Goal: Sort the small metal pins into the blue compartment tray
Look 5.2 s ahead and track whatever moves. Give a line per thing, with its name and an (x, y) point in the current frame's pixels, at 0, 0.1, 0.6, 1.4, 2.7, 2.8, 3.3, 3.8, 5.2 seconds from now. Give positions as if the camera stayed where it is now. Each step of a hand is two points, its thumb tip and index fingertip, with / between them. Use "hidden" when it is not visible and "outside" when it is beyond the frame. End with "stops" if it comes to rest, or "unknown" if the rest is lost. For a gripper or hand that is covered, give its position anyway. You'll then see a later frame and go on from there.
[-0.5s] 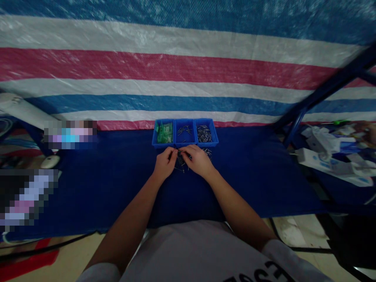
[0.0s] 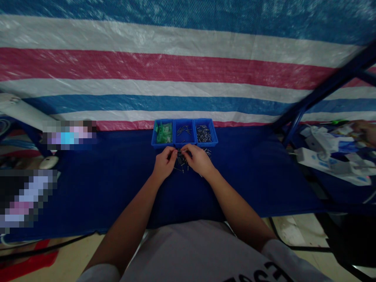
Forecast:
small metal pin: (179, 150) (179, 150) (180, 151) (179, 151) (178, 149) (178, 149) (203, 134) hidden hidden
right hand: (184, 152)/(181, 151) (183, 152)/(181, 152) (182, 151)/(181, 153) (181, 152)/(178, 152) (182, 152)/(178, 151) (182, 151)/(178, 150) (204, 137)/(201, 135) (203, 140)/(201, 139) (186, 157)/(180, 156)

